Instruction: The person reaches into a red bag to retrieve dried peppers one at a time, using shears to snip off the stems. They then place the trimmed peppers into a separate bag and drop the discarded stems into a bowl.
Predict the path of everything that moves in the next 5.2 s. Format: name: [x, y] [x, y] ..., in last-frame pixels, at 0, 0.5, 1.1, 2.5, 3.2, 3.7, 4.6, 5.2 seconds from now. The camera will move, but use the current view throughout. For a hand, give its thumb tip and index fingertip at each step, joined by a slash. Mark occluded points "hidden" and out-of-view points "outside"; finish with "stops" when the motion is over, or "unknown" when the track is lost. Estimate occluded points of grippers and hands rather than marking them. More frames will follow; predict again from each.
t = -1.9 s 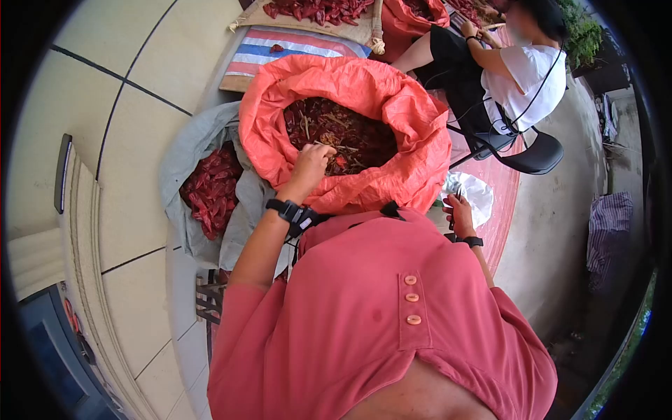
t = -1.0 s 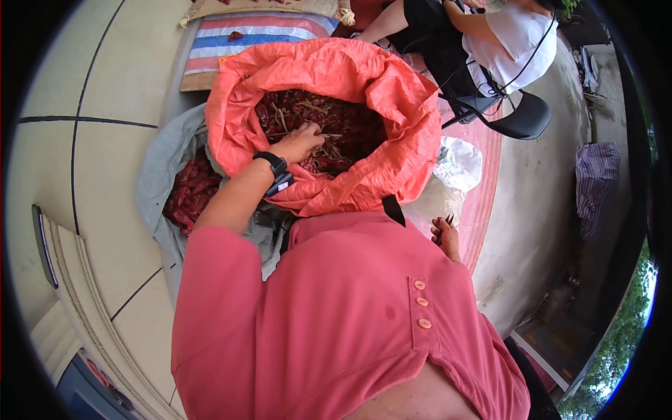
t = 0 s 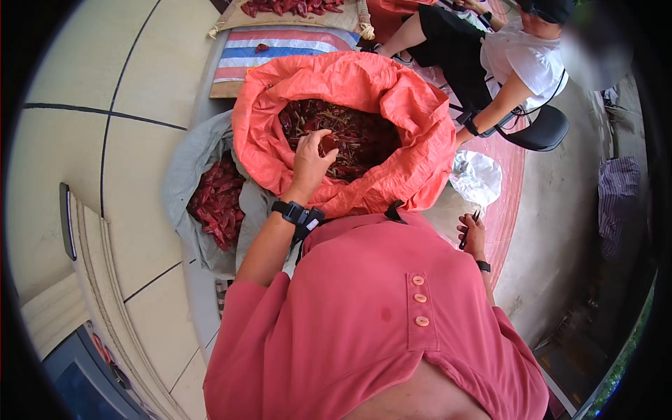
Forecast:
small dark shears: [469, 227] [463, 210] hidden [465, 184] [432, 150] [399, 165] [457, 162] [451, 167]
dried red pepper: [328, 144] [328, 164] hidden hidden hidden hidden hidden hidden
dried red pepper: hidden hidden hidden [369, 147] [388, 152] [381, 166] [365, 176] [368, 169]
left hand: [335, 151]/[327, 132] [332, 168]/[320, 146] [227, 198]/[213, 183] [370, 153]/[376, 152] [380, 159]/[368, 147] [389, 169]/[390, 174] [373, 185]/[384, 186] [367, 172]/[367, 160]
right hand: [468, 215]/[466, 215] [457, 208]/[455, 210] [461, 231]/[460, 232] [456, 186]/[453, 178] [413, 153]/[412, 150] [391, 157]/[392, 158] [446, 153]/[444, 162] [454, 166]/[446, 168]

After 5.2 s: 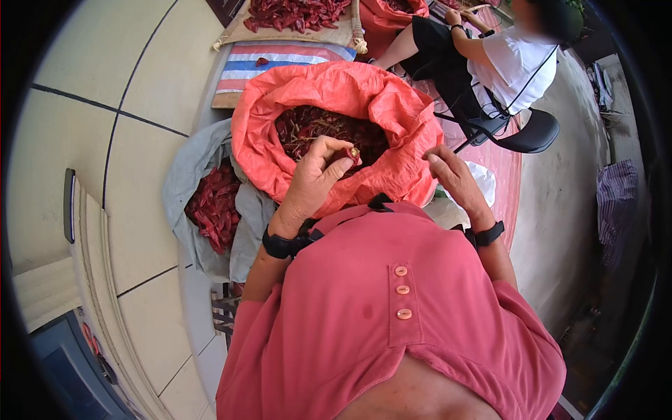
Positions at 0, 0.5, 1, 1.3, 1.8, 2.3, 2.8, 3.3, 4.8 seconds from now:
small dark shears: [432, 157] [383, 153] [377, 150] [371, 155] [386, 140] [363, 158] [357, 161] [414, 151] [419, 196]
dried red pepper: [350, 156] [352, 152] [353, 151] [344, 156] [348, 160] [341, 157] [331, 157] [225, 152] hidden
left hand: [349, 158]/[349, 148] [357, 155]/[357, 148] [361, 153]/[359, 147] [353, 159]/[352, 155] [346, 161]/[351, 154] [343, 162]/[337, 155] [343, 163]/[328, 141] [226, 155]/[222, 147] [340, 134]/[335, 135]
right hand: [434, 155]/[428, 160] [373, 170]/[377, 145] [369, 165]/[376, 147] [366, 167]/[375, 153] [377, 156]/[382, 141] [357, 172]/[367, 156] [353, 173]/[363, 162] [408, 153]/[416, 158] [406, 198]/[409, 194]

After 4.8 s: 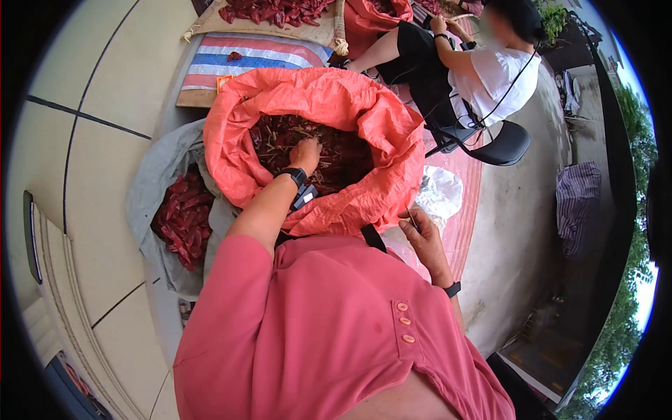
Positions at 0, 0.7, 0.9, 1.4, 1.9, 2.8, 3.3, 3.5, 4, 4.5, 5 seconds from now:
small dark shears: [413, 222] [386, 176] [356, 168] [388, 171] [390, 173] [382, 171] [441, 174] [438, 190] [421, 209] [440, 200] [366, 153]
dried red pepper: hidden [332, 178] [338, 179] [359, 175] [361, 185] [350, 184] hidden hidden hidden hidden hidden
dried red pepper: hidden hidden hidden hidden hidden hidden hidden hidden hidden [288, 140] [331, 170]
left hand: [321, 145]/[316, 145] [334, 167]/[334, 175] [336, 171]/[339, 177] [370, 183]/[367, 163] [367, 193]/[358, 183] [354, 189]/[349, 182] [238, 203]/[232, 190] [188, 222]/[179, 207] [274, 151]/[282, 142] [291, 141]/[290, 139] [343, 172]/[330, 149]
right hand: [401, 224]/[401, 219] [375, 186]/[373, 172] [348, 178]/[341, 165] [371, 172]/[371, 168] [376, 172]/[375, 178] [365, 177]/[364, 178] [433, 175]/[434, 170] [429, 197]/[430, 190] [418, 216]/[413, 204] [433, 204]/[430, 197] [349, 166]/[344, 162]

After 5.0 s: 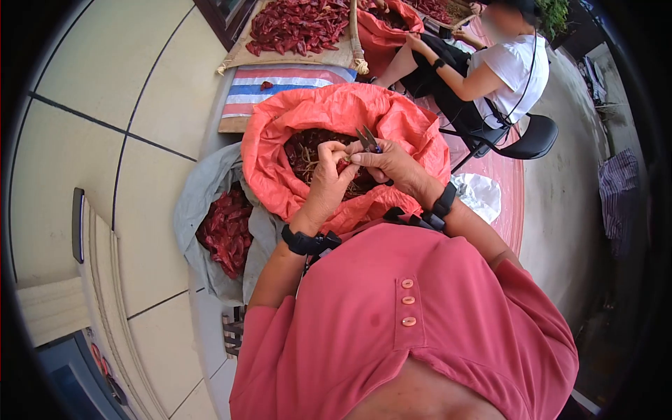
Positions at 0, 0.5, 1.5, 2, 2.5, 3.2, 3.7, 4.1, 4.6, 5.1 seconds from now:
small dark shears: [371, 144] [384, 160] [463, 187] [455, 208] [467, 226] [482, 194] [459, 181] [448, 185] [460, 214] [459, 186]
dried red pepper: [343, 163] [369, 169] hidden hidden hidden hidden hidden hidden hidden hidden
dried red pepper: hidden hidden hidden hidden hidden [315, 153] [242, 202] hidden hidden hidden
left hand: [356, 165]/[341, 145] [376, 170]/[379, 175] [230, 220]/[223, 209] [314, 161]/[314, 152] [328, 170]/[322, 165] [309, 155]/[316, 150] [241, 207]/[238, 201] [263, 185]/[262, 178] [316, 169]/[312, 160] [313, 160]/[311, 153]
right hand: [357, 156]/[353, 154] [374, 161]/[377, 158] [455, 190]/[457, 190] [450, 211]/[451, 211] [461, 226]/[461, 227] [475, 192]/[474, 192] [452, 182]/[451, 183] [442, 187]/[441, 188] [453, 213]/[453, 214] [451, 188]/[451, 186]

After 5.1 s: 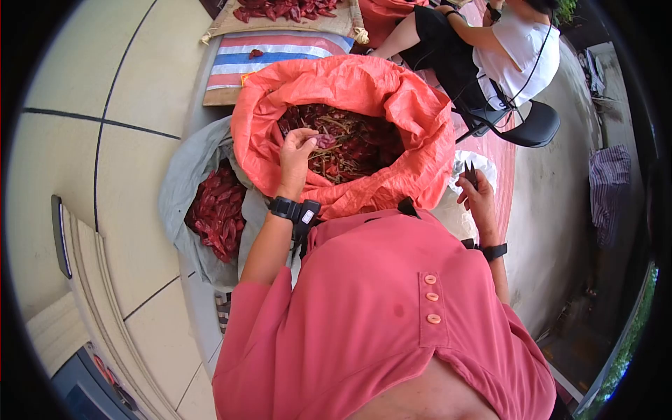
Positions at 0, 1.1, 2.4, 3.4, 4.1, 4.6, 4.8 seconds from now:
small dark shears: [470, 177] [427, 165] [406, 163] [459, 142] [465, 180] [478, 202] [487, 184]
dried red pepper: [322, 141] [386, 187] [382, 185] [308, 186] hidden hidden hidden
left hand: [314, 140]/[312, 132] [402, 201]/[380, 166] [382, 191]/[379, 187] [311, 188]/[313, 181] [337, 155]/[342, 149] [351, 161]/[352, 156] [351, 164]/[347, 157]
right hand: [463, 179]/[462, 176] [407, 176]/[406, 172] [395, 171]/[395, 171] [445, 148]/[446, 143] [457, 185]/[456, 178] [472, 202]/[471, 195] [478, 183]/[476, 176]

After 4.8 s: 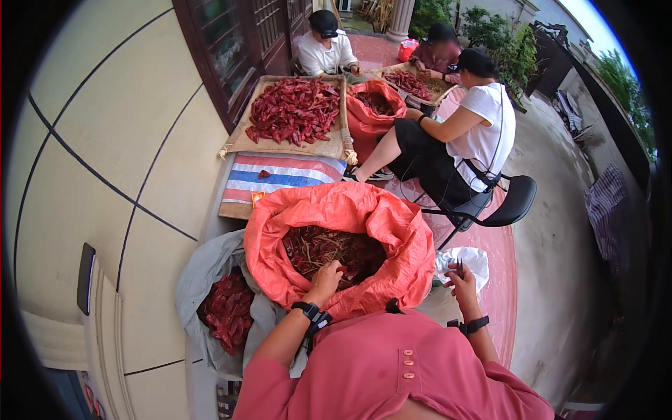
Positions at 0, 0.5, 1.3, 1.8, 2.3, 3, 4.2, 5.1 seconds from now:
small dark shears: [460, 271] [390, 238] [392, 248] [384, 248] [388, 242] [384, 240] [382, 244] [375, 257]
dried red pepper: [342, 272] [349, 238] [352, 253] [350, 255] [353, 245] [345, 242] stops
left hand: [341, 273]/[338, 268] [352, 242]/[355, 236] [343, 254]/[344, 248] [356, 257]/[349, 244] [360, 247]/[357, 243] [349, 239]/[350, 239] stops
right hand: [451, 272]/[450, 267] [378, 244]/[372, 238] [377, 258]/[376, 251] [370, 261]/[367, 252] [373, 249]/[373, 244] [367, 247]/[366, 248] [364, 249]/[362, 250] [363, 255]/[364, 252]

